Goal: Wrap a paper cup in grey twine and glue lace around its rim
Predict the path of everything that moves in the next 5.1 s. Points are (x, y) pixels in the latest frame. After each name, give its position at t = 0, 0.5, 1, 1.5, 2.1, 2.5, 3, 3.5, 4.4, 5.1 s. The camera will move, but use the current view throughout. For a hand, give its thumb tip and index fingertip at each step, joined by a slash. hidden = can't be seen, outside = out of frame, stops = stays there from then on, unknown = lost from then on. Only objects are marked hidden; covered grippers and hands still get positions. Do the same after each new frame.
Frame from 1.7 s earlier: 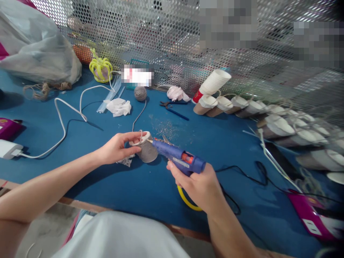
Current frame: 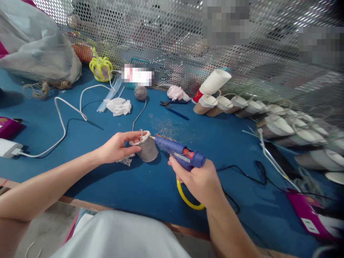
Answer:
blue hot glue gun: (182, 153) (180, 157) (180, 156) (174, 159) (182, 153) (182, 154) (175, 160) (184, 154) (188, 129) (186, 131)
left hand: (141, 147)/(147, 133) (141, 147)/(146, 133) (141, 147)/(146, 133) (141, 147)/(146, 133) (141, 147)/(146, 133) (141, 148)/(147, 133) (141, 147)/(146, 133) (141, 148)/(147, 133) (141, 151)/(149, 139) (142, 157)/(153, 146)
right hand: (170, 158)/(171, 166) (169, 162)/(171, 169) (169, 161)/(171, 170) (166, 165)/(166, 171) (172, 158)/(175, 169) (172, 158)/(173, 167) (167, 164)/(167, 171) (172, 159)/(173, 168) (182, 128)/(182, 137) (145, 123)/(150, 135)

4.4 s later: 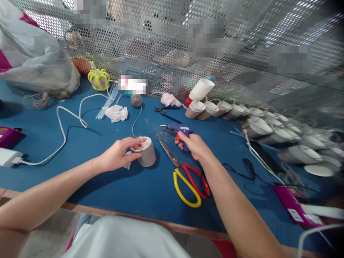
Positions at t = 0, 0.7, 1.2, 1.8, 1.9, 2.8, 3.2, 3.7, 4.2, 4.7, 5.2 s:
twine-wrapped paper cup: (146, 152) (148, 155) (147, 153) (147, 164) (147, 165) (149, 171) (149, 172) (149, 164) (144, 164) stops
grey twine strand: (135, 122) (135, 122) (147, 126) (157, 127) (158, 127) (155, 130) (156, 130) (154, 130) (150, 130) stops
left hand: (140, 153)/(147, 142) (141, 159)/(151, 148) (141, 156)/(148, 145) (144, 158)/(150, 145) (144, 159)/(151, 145) (142, 162)/(152, 146) (141, 163)/(151, 145) (140, 160)/(149, 147) (148, 161)/(145, 156) (148, 159)/(144, 160) (148, 156)/(145, 156)
right hand: (175, 131)/(177, 140) (143, 127)/(147, 138) (150, 136)/(152, 140) (168, 142)/(167, 145) (168, 143)/(167, 146) (161, 148)/(161, 153) (162, 149)/(162, 155) (159, 150)/(162, 154) (153, 151)/(157, 157) stops

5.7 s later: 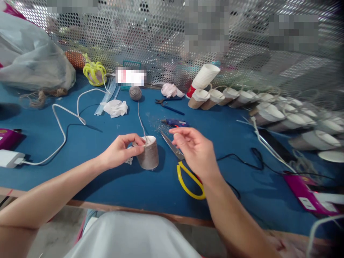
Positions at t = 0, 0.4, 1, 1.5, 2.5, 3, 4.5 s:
twine-wrapped paper cup: (148, 153) (147, 151) (146, 143) stops
blue hot glue gun: (179, 124) (180, 126) (196, 127) (179, 148) (174, 149) (172, 150) (177, 145)
left hand: (146, 148)/(141, 150) (143, 149)/(139, 150) (142, 141)/(137, 145) stops
right hand: (175, 133)/(172, 133) (184, 137)/(183, 135) (180, 137)/(179, 136) (169, 155)/(173, 161) (166, 156)/(169, 158) (166, 156)/(168, 158) (168, 153)/(172, 161)

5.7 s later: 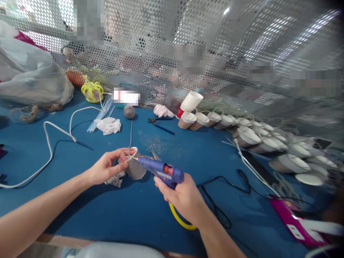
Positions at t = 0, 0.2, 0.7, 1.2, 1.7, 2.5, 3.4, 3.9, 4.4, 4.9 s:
blue hot glue gun: (163, 171) (164, 171) (165, 169) (168, 166) (167, 166) (167, 166) (163, 171) (165, 169) (167, 163) (167, 162)
right hand: (156, 177)/(158, 186) (157, 178)/(160, 188) (157, 176)/(160, 187) (159, 173)/(165, 186) (158, 173)/(161, 183) (159, 173)/(161, 181) (157, 180)/(159, 189) (157, 176)/(162, 188) (159, 171)/(166, 186) (160, 169)/(167, 184)

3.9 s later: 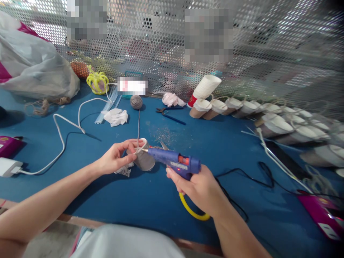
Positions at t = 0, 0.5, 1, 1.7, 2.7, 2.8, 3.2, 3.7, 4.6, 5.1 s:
twine-wrapped paper cup: (144, 156) (144, 156) (144, 156) (144, 156) (143, 156) (144, 157) (144, 158) (145, 162) (142, 169) (144, 172)
blue hot glue gun: (177, 161) (179, 155) (178, 153) (178, 154) (191, 136) (189, 135) (182, 137) (181, 141) stops
grey twine strand: (139, 125) (139, 125) (139, 125) (139, 125) (139, 125) (139, 125) (139, 125) (138, 129) (151, 134) (150, 136)
left hand: (138, 154)/(133, 158) (138, 155)/(133, 159) (138, 155)/(133, 159) (138, 155)/(133, 159) (137, 156)/(132, 158) (137, 156)/(133, 159) (138, 161)/(133, 165) (139, 169)/(136, 172) (139, 158)/(134, 162) (137, 162)/(132, 164)
right hand: (167, 168)/(172, 180) (170, 163)/(177, 178) (170, 161)/(179, 176) (171, 163)/(179, 180) (185, 141)/(187, 143) (185, 139)/(187, 145) (181, 136)/(183, 139) (133, 138)/(139, 145) (166, 140)/(168, 148) (163, 143)/(164, 150)

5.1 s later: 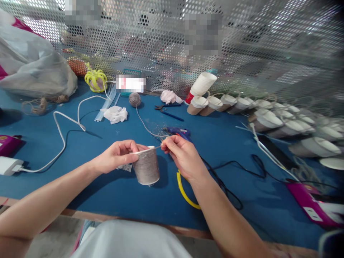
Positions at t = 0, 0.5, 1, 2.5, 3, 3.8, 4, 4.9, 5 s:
twine-wrapped paper cup: (146, 166) (147, 169) (147, 173) (141, 163) (143, 159) (142, 157) (142, 156) (144, 162) (144, 161)
grey twine strand: (150, 132) (148, 131) (149, 130) (143, 131) (142, 131) (141, 131) (141, 131) (142, 126) (142, 123)
left hand: (140, 156)/(135, 158) (136, 158)/(134, 160) (134, 159)/(132, 160) (146, 160)/(144, 158) (142, 156)/(142, 156) (141, 154)/(141, 152) (140, 153)/(141, 152) (144, 159)/(142, 163) (144, 159)/(143, 164)
right hand: (163, 138)/(164, 145) (157, 142)/(159, 148) (158, 144)/(161, 151) (152, 152)/(155, 156) (153, 149)/(156, 155) (152, 149)/(156, 154) (153, 150)/(156, 155) (152, 148)/(154, 153) (151, 143)/(155, 148)

